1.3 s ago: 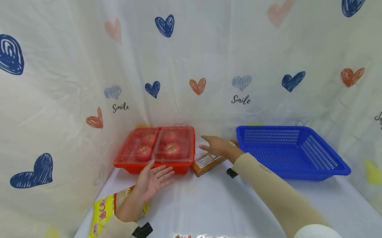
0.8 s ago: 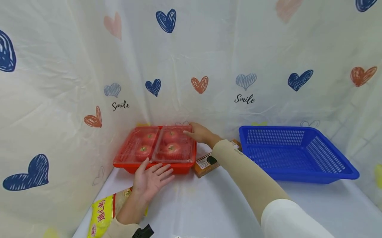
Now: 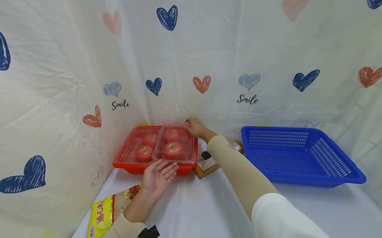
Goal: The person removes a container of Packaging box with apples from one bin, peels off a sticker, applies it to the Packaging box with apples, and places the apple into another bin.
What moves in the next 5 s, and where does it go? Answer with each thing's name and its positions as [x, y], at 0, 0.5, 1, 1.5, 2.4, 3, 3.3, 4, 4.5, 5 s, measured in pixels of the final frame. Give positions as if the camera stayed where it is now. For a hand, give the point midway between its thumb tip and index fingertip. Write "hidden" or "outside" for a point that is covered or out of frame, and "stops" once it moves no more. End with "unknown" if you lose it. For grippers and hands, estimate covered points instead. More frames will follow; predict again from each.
clear plastic box with two apples: [176, 143] [174, 141] [179, 136] [183, 136] [202, 149] [209, 163] [211, 165] [218, 179] [221, 192] [222, 198]
left hand: [169, 160] [170, 155] [173, 153] [169, 150] [178, 152] [186, 154] [188, 157] [193, 168] [194, 180] [196, 185]
right hand: [190, 124] [192, 116] [202, 113] [209, 118] [230, 134] [242, 155] [247, 162] [259, 176] [263, 189] [264, 197]

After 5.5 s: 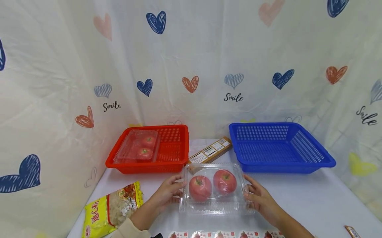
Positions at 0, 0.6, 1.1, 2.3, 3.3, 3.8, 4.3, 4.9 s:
strip of fruit stickers: [238, 235] [238, 235] [238, 235] [238, 235] [237, 237] outside outside outside
white fruit label sticker: [178, 235] [178, 235] [178, 235] [178, 235] [177, 235] [184, 225] [193, 222] [197, 221]
left hand: [189, 179] [190, 182] [190, 181] [178, 237] [179, 231] [186, 215] [197, 214] [197, 214]
right hand: [250, 185] [249, 187] [249, 187] [236, 193] [224, 201] [209, 218] [199, 223] [203, 218]

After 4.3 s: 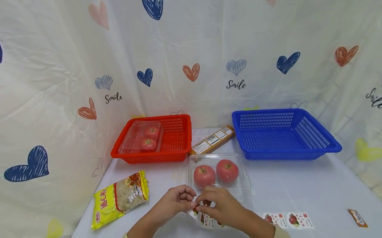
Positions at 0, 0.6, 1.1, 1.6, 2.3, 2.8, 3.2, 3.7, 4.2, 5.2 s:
strip of fruit stickers: [220, 224] [222, 223] [218, 225] [218, 226] [220, 227] [223, 227] [232, 228] [236, 221] stops
white fruit label sticker: [196, 208] [199, 207] [200, 212] [200, 213] [203, 208] [207, 206] [211, 203] [217, 198] [222, 191] [218, 170]
left hand: [200, 201] [200, 201] [201, 204] [203, 203] [197, 203] [187, 208] [181, 210] [176, 216] [174, 217] [192, 182]

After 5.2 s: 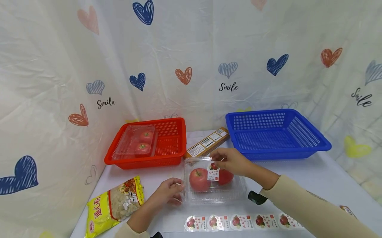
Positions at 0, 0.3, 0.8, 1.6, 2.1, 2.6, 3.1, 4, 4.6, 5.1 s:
left hand: [188, 185] [189, 185] [189, 185] [189, 186] [190, 187] [189, 187] [189, 187] [189, 184] [186, 176] [191, 164]
right hand: [217, 162] [215, 162] [214, 165] [213, 166] [215, 169] [217, 174] [220, 183] [223, 170] [226, 171] [247, 178]

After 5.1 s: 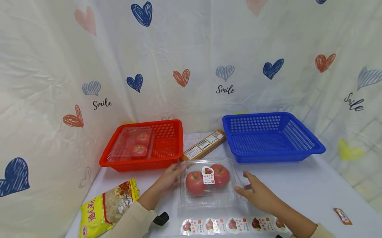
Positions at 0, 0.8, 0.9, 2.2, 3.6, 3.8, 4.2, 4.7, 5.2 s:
clear plastic box with two apples: [209, 183] [210, 184] [212, 185] [203, 189] [209, 167] [212, 166] [226, 151] [248, 140] [267, 129]
white fruit label sticker: [208, 175] [209, 176] [210, 176] [202, 177] [205, 159] [207, 158] [223, 143] [244, 130] [262, 119]
left hand: [188, 166] [186, 169] [185, 170] [181, 193] [196, 183] [198, 183] [203, 163] [233, 152] [240, 151]
right hand: [244, 180] [244, 181] [244, 179] [235, 168] [229, 158] [230, 158] [245, 142] [267, 129] [287, 117]

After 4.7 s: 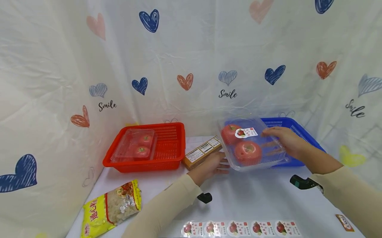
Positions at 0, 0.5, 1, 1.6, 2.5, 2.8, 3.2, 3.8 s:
clear plastic box with two apples: [249, 143] [268, 133] [281, 128] [287, 134] [286, 139] stops
white fruit label sticker: [246, 133] [264, 122] [277, 120] [281, 129] [283, 133] stops
left hand: [235, 155] [242, 154] [245, 154] [244, 155] [245, 155] [244, 156] [232, 154] [209, 149]
right hand: [269, 132] [289, 121] [300, 118] [307, 126] [308, 132] [309, 133] [308, 139] [287, 142]

